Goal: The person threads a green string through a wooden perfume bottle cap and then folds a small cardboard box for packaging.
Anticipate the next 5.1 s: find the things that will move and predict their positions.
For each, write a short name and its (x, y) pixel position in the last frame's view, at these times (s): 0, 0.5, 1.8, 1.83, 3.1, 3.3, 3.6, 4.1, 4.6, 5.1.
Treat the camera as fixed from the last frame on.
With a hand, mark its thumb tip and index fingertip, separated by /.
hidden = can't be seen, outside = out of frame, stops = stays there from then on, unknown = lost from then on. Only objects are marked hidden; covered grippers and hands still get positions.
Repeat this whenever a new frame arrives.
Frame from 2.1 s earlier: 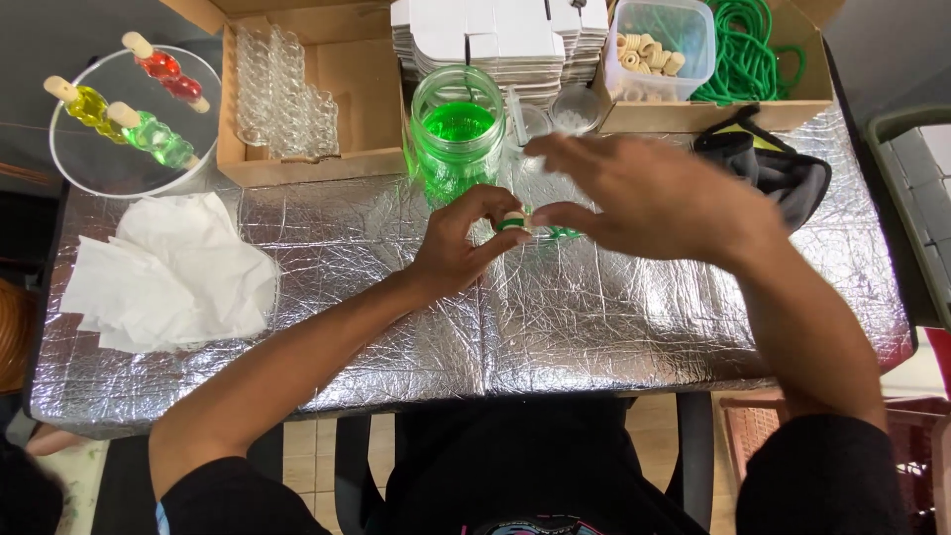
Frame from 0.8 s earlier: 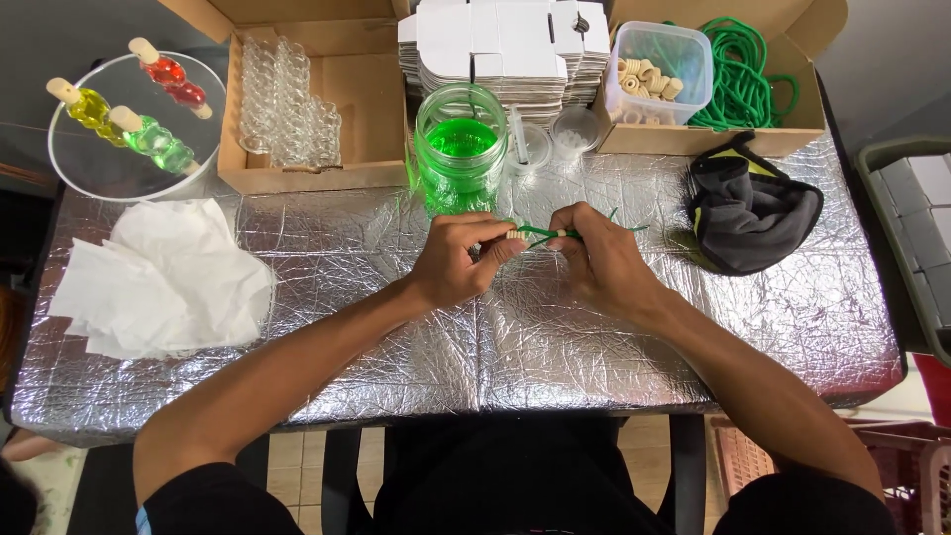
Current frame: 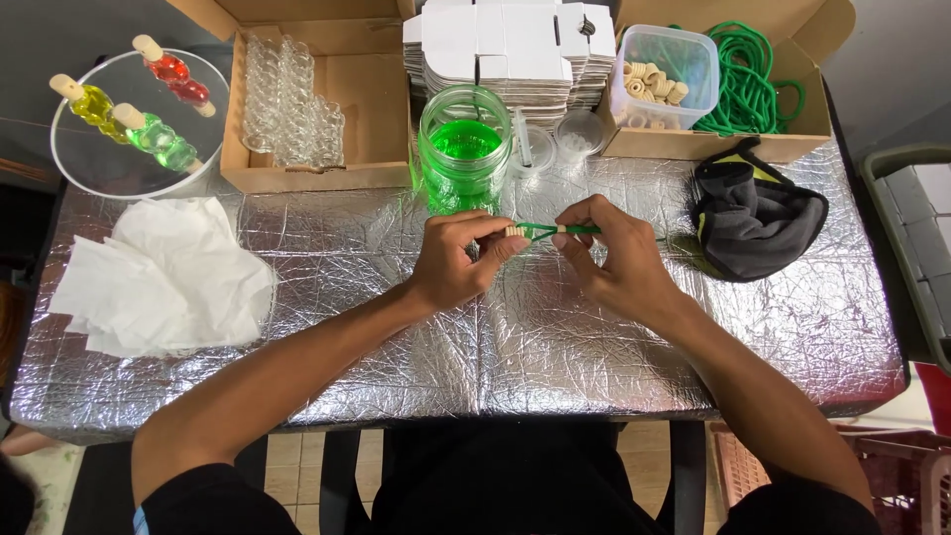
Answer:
wooden bottle cap: (514, 232) (521, 240) (527, 251) (527, 251) (525, 257) (526, 254) (529, 253) (582, 200) (568, 212) (556, 226)
green string: (565, 229) (571, 241) (586, 242) (588, 241) (576, 249) (576, 243) (598, 231) (600, 219) (599, 223) (585, 229)
left hand: (523, 237)/(516, 243) (532, 244)/(521, 247) (535, 260)/(531, 257) (536, 261)/(531, 257) (534, 267)/(523, 268) (534, 267)/(524, 267) (533, 265)/(518, 267) (528, 251)/(533, 220) (520, 245)/(522, 212) (521, 233)/(540, 216)
right hand: (559, 240)/(558, 229) (540, 249)/(540, 243) (552, 234)/(556, 254) (554, 233)/(557, 253) (543, 252)/(541, 244) (541, 253)/(542, 243) (541, 263)/(521, 237) (588, 208)/(575, 187) (571, 220)/(563, 194) (561, 233)/(544, 213)

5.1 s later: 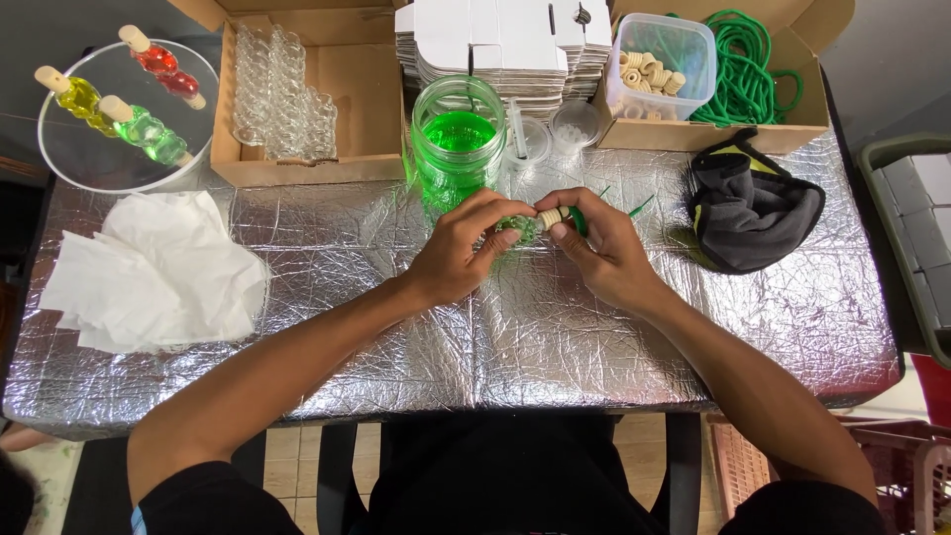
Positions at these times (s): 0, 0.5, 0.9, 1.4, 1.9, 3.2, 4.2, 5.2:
green string: (580, 221) (582, 230) (583, 227) (588, 239) (589, 238) (576, 255) (565, 236) (554, 235)
left hand: (515, 226)/(534, 208) (513, 226)/(521, 211) (517, 230)/(520, 212) (518, 237)/(526, 219) (514, 232)/(523, 215) (516, 231)/(527, 213) (520, 233)/(517, 204) (509, 222)/(511, 202)
right hand: (555, 226)/(538, 206) (549, 234)/(534, 222) (548, 235)/(538, 200) (548, 232)/(552, 242) (554, 245)/(548, 201) (540, 255)/(543, 210) (550, 240)/(541, 219) (535, 248)/(527, 212)

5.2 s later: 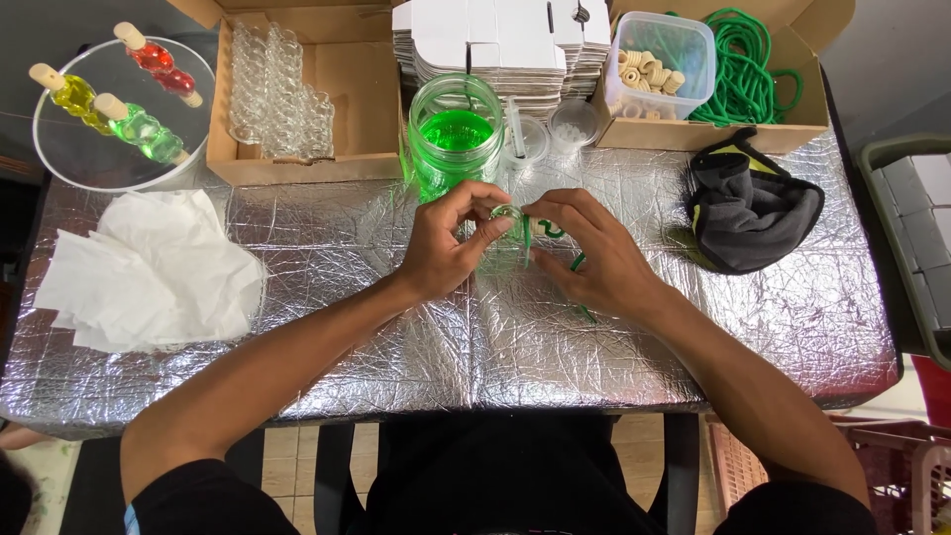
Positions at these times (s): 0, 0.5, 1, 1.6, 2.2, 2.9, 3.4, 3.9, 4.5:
small glass perfume bottle with green liquid: (504, 218) (503, 220) (505, 219) (515, 226) stops
wooden bottle cap: (535, 225) (531, 225) (533, 222) (545, 230) stops
green string: (553, 233) (588, 227) (646, 178) (628, 215) (635, 209) (643, 224) (573, 228) (567, 235) (588, 230)
left hand: (507, 220)/(509, 200) (503, 214)/(505, 196) (507, 221)/(505, 198) (515, 233)/(514, 205) (521, 249)/(523, 212) stops
right hand: (533, 247)/(525, 210) (584, 228)/(592, 242) (697, 164)/(714, 145) (541, 243)/(542, 216) (552, 226)/(547, 225) (554, 227)/(551, 233) (546, 238)/(544, 216) (551, 238)/(551, 238) (564, 224)/(565, 233)

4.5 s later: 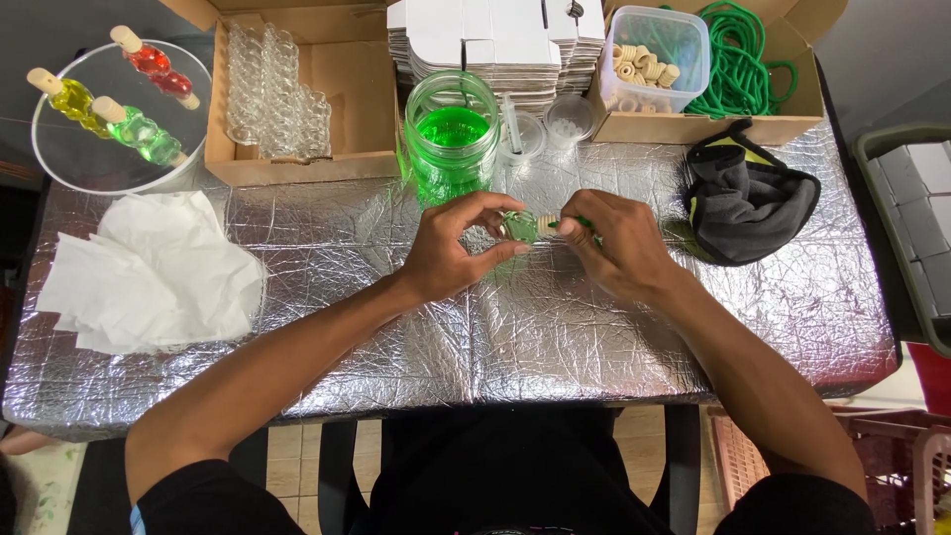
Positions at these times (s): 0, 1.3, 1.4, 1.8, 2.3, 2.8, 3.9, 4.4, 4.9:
small glass perfume bottle with green liquid: (519, 226) (533, 252) (536, 252) (533, 241) (546, 218) (552, 198) (552, 184) stops
wooden bottle cap: (547, 224) (542, 240) (544, 240) (540, 229) (556, 202) (564, 183) (564, 170) stops
green string: (585, 224) (573, 218) (580, 214) (579, 203) (595, 176) (608, 151) (608, 158) (604, 167) (601, 160)
left hand: (519, 248)/(518, 205) (525, 260)/(542, 230) (525, 259)/(542, 230) (520, 253)/(535, 223) (519, 250)/(530, 202) (522, 256)/(535, 216) (524, 255)/(537, 236) (529, 269)/(538, 263) (524, 286)/(545, 265)
right hand: (561, 219)/(563, 228) (584, 199)/(580, 230) (604, 180)/(591, 225) (616, 183)/(585, 211) (634, 160)/(602, 182) (643, 140)/(613, 158) (613, 177)/(609, 148) (593, 169)/(585, 139) (481, 71)/outside

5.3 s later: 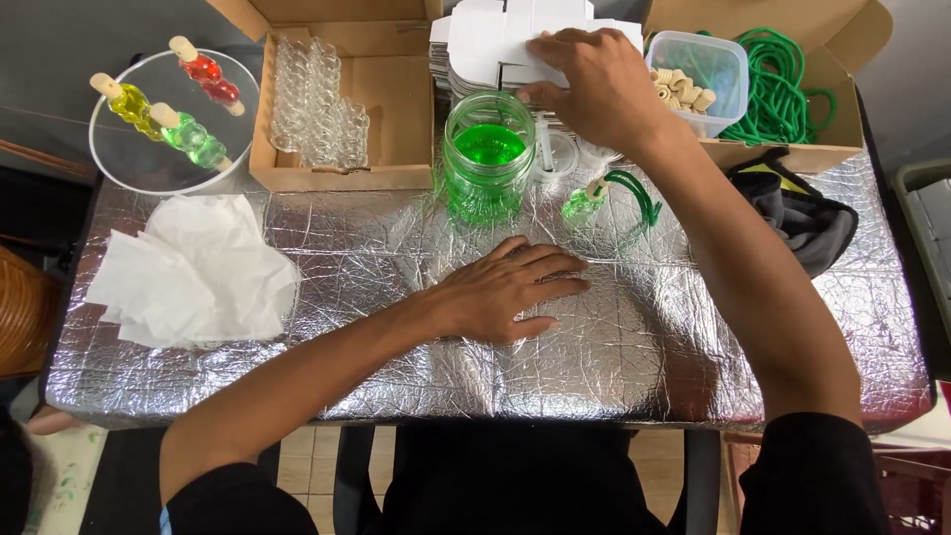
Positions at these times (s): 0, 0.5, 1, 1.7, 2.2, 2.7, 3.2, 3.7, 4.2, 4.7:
small white and brown folding cardboard box: (532, 45) (533, 24) (551, 123) (578, 276) (568, 235) (568, 249) (568, 270) (562, 297) (560, 315) (558, 318)
left hand: (554, 328)/(588, 288) (559, 328)/(586, 289) (554, 291)/(578, 266) (534, 268)/(544, 204) (509, 242)/(503, 186) (526, 242)/(536, 195) (532, 235)/(544, 215) (534, 233)/(548, 223) (550, 257)/(560, 243) (540, 265)/(552, 243)
right hand: (515, 93)/(532, 40) (559, 18)/(545, 23) unknown

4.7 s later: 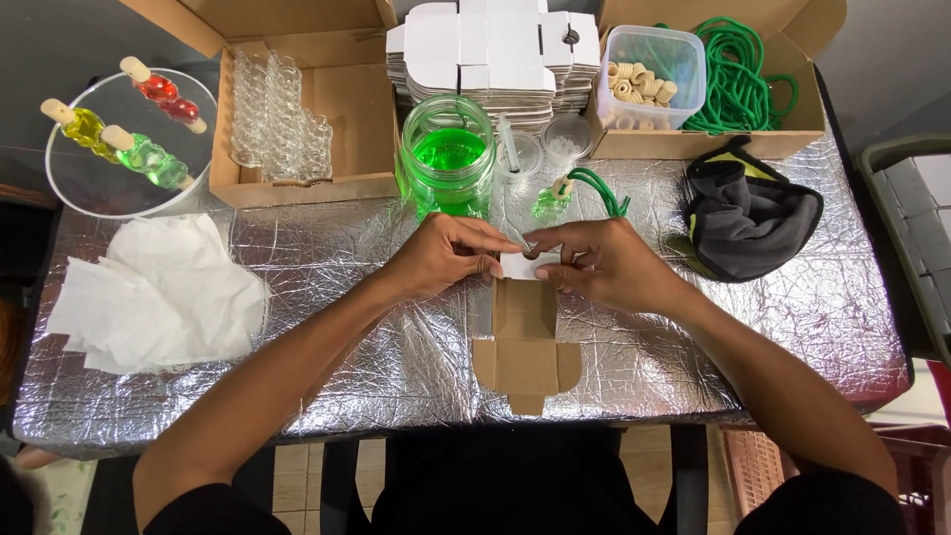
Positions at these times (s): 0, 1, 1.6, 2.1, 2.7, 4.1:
small white and brown folding cardboard box: (526, 321) (525, 323) (531, 332) (530, 337) (534, 347) (563, 339)
left hand: (506, 269)/(517, 245) (511, 269)/(515, 247) (526, 283)/(522, 261) (523, 289)/(520, 267) (521, 299)/(527, 271) (500, 337)/(536, 253)
right hand: (541, 273)/(524, 243) (540, 284)/(528, 253) (527, 276)/(534, 263) (533, 281)/(530, 268) (534, 288)/(531, 277) (570, 248)/(550, 249)

